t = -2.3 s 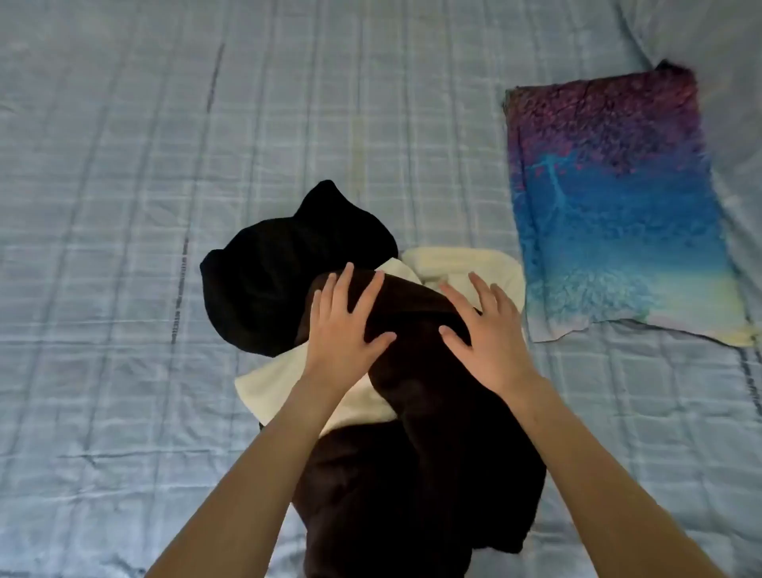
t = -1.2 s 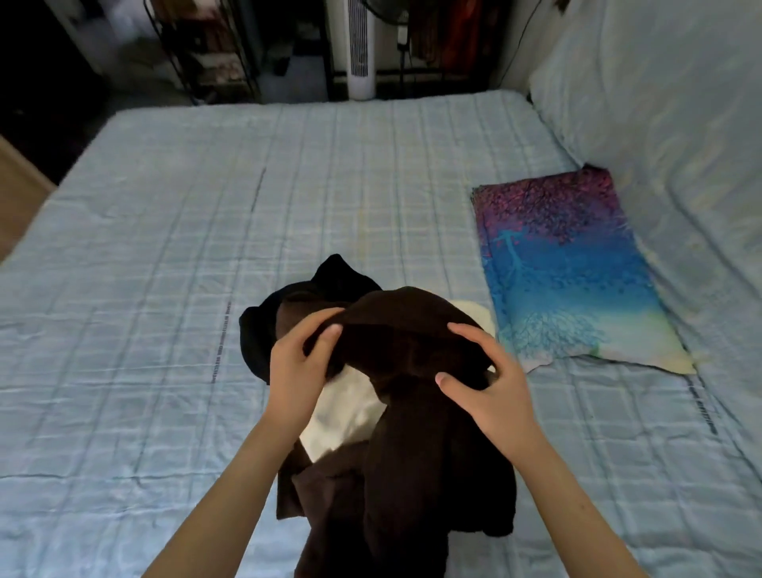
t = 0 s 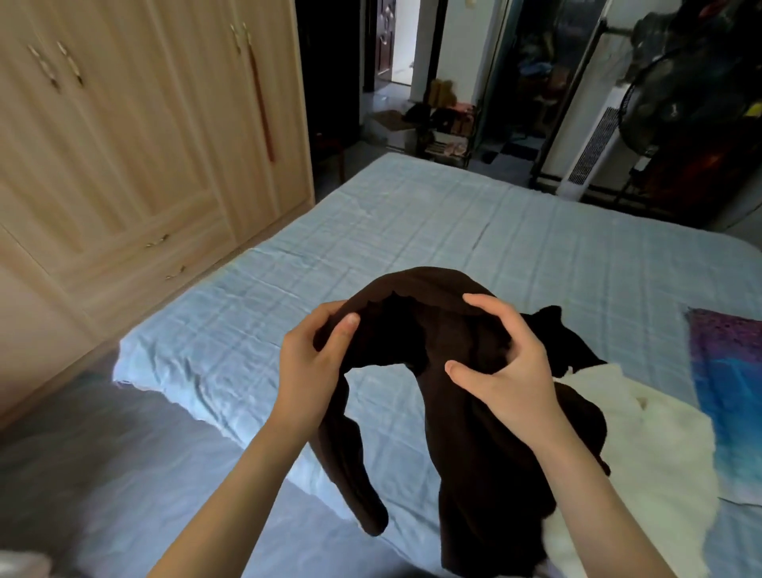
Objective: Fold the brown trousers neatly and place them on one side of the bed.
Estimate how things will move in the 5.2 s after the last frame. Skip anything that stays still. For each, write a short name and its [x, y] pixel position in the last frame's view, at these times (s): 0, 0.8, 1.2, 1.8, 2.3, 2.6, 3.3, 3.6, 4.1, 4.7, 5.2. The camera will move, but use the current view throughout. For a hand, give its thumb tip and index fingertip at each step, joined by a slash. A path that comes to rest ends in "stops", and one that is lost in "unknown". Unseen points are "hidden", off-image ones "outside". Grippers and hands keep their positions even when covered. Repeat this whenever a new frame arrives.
brown trousers: [467, 399] [250, 245] [283, 209] [331, 259] [346, 300] [342, 301] [309, 277] [282, 258] [283, 261] [291, 254] [321, 274]
left hand: [354, 313]/[367, 311] [222, 221]/[230, 222] [257, 195]/[259, 195] [305, 228]/[306, 230] [320, 282]/[328, 275] [320, 283]/[328, 275] [258, 295]/[266, 288] [237, 265]/[244, 262] [247, 276]/[250, 269] [241, 236]/[245, 231] [263, 268]/[268, 261]
right hand: [447, 371]/[460, 302] [279, 249]/[287, 205] [313, 213]/[312, 183] [360, 241]/[357, 235] [343, 297]/[352, 291] [343, 297]/[352, 289] [289, 276]/[296, 269] [265, 262]/[269, 256] [264, 270]/[266, 259] [274, 248]/[278, 242] [279, 265]/[284, 256]

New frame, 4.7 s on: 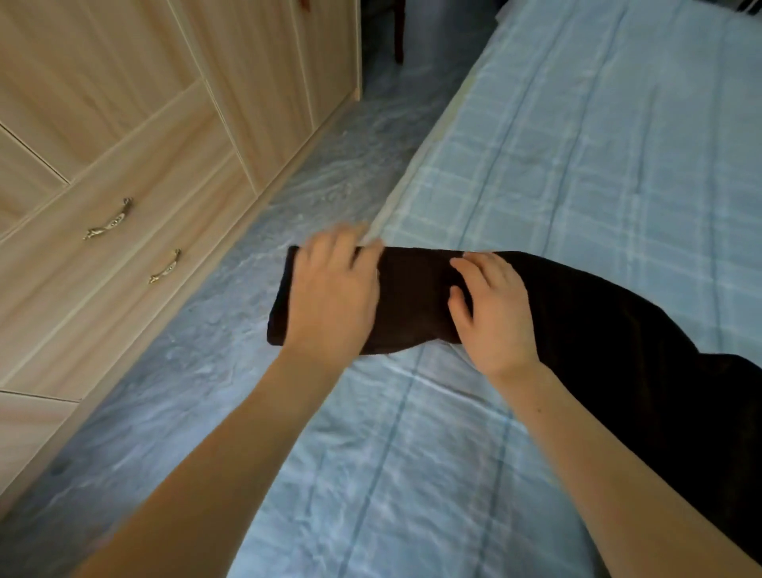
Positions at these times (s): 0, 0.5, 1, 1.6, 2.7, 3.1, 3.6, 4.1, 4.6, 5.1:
brown trousers: [607, 369] [623, 375] outside outside outside outside outside outside outside outside
left hand: [364, 268]/[369, 242] [406, 326]/[401, 294] outside/[754, 477] outside outside outside outside outside outside outside
right hand: [456, 287]/[456, 261] [451, 317]/[448, 282] outside outside outside outside outside outside outside outside

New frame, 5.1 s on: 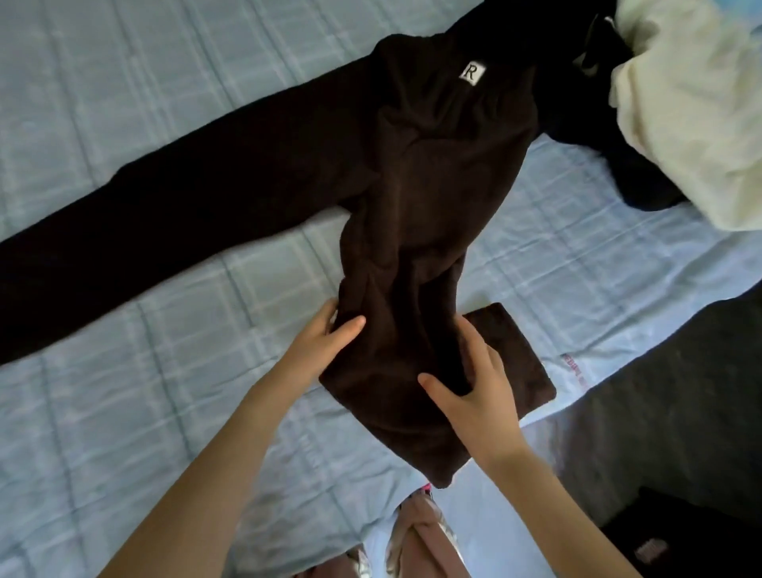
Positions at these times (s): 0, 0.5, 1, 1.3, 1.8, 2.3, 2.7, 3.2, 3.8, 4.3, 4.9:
brown trousers: [387, 203] [345, 224] [300, 250] [266, 261] [207, 292] [230, 292] [278, 262] [302, 261] [262, 193] [221, 198] [188, 213]
left hand: [373, 319]/[360, 296] [283, 351]/[265, 287] [202, 417]/[215, 368] [194, 480]/[204, 399] [106, 463]/[119, 399] [199, 427]/[176, 385] [200, 441]/[178, 402] [323, 402]/[264, 391] [164, 303]/[113, 304] [101, 191]/[72, 192] [128, 206]/[113, 187]
right hand: [419, 378]/[449, 313] [354, 456]/[372, 385] [269, 505]/[278, 439] [232, 503]/[262, 423] [170, 507]/[197, 437] [218, 402]/[216, 360] [300, 362]/[286, 333] [380, 324]/[378, 269] [323, 173]/[338, 123] [254, 129]/[254, 100] [157, 186]/[146, 162]

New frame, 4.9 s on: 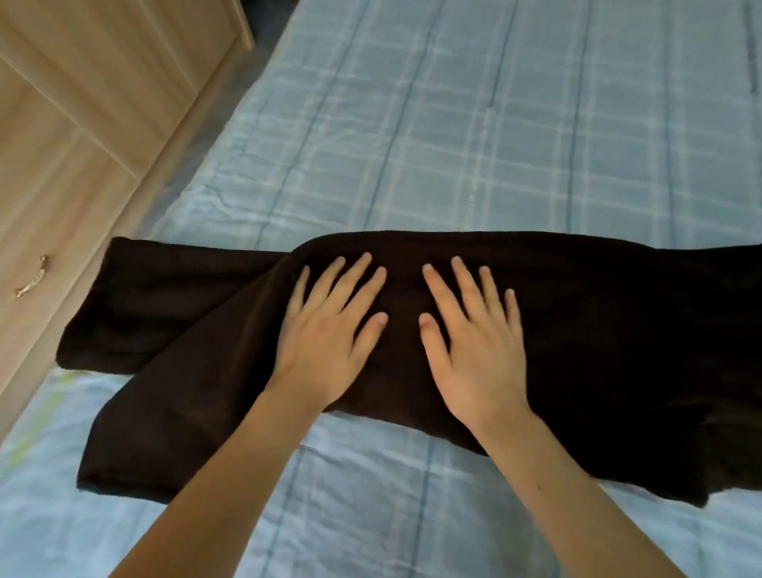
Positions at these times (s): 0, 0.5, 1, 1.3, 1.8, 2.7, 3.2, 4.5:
brown trousers: [429, 340] [429, 340] [378, 341] [345, 335] [252, 334] [464, 314] [464, 314] outside
left hand: [380, 313]/[379, 270] [377, 315]/[376, 271] [218, 483]/[233, 410] [166, 473]/[187, 420] outside/[1, 249] [210, 331]/[214, 287] [667, 415]/[659, 347] outside
right hand: [429, 316]/[436, 269] [426, 323]/[430, 278] [311, 374]/[315, 319] [241, 373]/[242, 317] [137, 312]/[161, 267] [344, 329]/[359, 285] [745, 415]/[747, 365] outside

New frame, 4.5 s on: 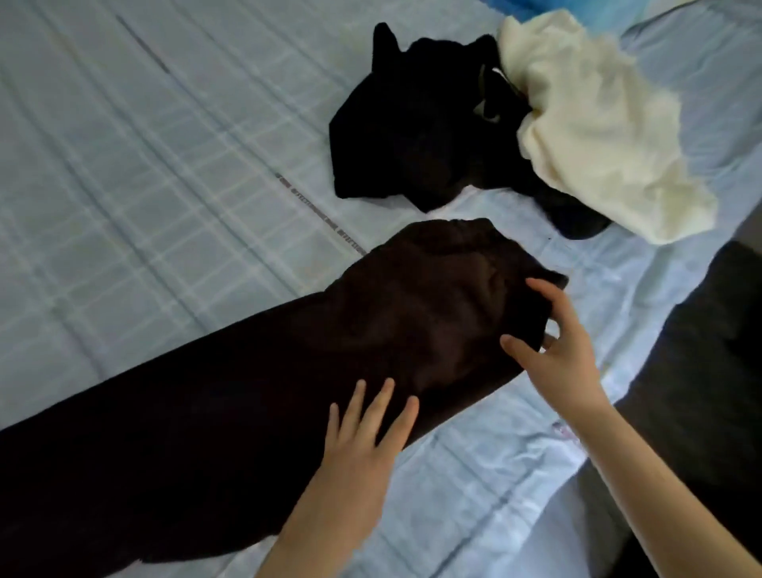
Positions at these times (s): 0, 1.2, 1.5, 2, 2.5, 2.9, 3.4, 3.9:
brown trousers: [274, 411] [356, 393] [387, 372] [357, 391] [350, 398] [350, 398] [373, 391] [370, 388]
left hand: [368, 505]/[404, 409] [493, 268]/[490, 251] [533, 243]/[522, 226] [469, 303]/[446, 272] [403, 326]/[384, 297] [493, 344]/[476, 304] [484, 350]/[469, 311] [487, 347]/[471, 305]
right hand: [501, 342]/[522, 284] [519, 333]/[525, 290] [560, 308]/[553, 288] [535, 312]/[544, 278] [476, 298]/[463, 269] [542, 331]/[545, 298] [543, 351]/[580, 315] [540, 302]/[522, 319]

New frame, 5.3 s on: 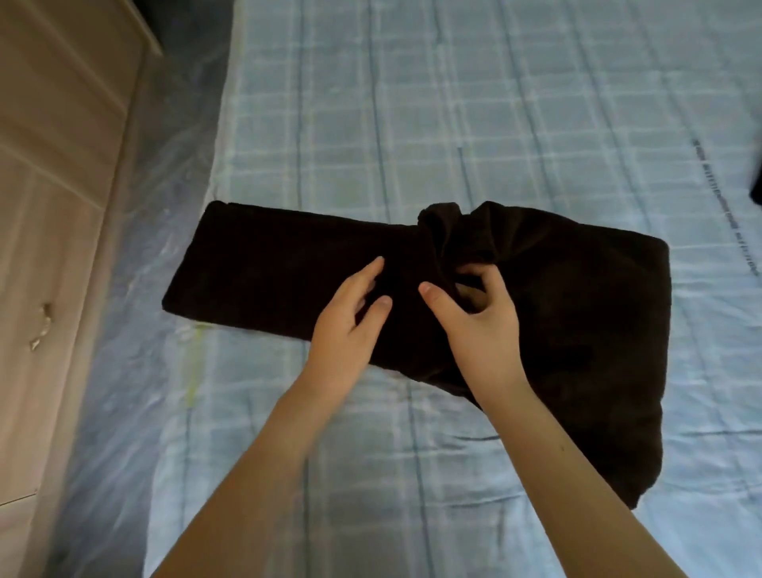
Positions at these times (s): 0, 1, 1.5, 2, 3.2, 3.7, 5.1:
brown trousers: [476, 310] [464, 292] [424, 284] [354, 294] [354, 294] [428, 296] outside
left hand: [385, 298]/[380, 257] [392, 276]/[358, 230] [358, 268]/[349, 207] [271, 262]/[274, 208] [387, 299]/[390, 255] [473, 345]/[481, 301] [655, 364]/[658, 320]
right hand: [422, 285]/[445, 269] [440, 295]/[445, 252] [432, 282]/[431, 234] [314, 275]/[313, 228] [427, 304]/[436, 263] [503, 355]/[557, 287] outside

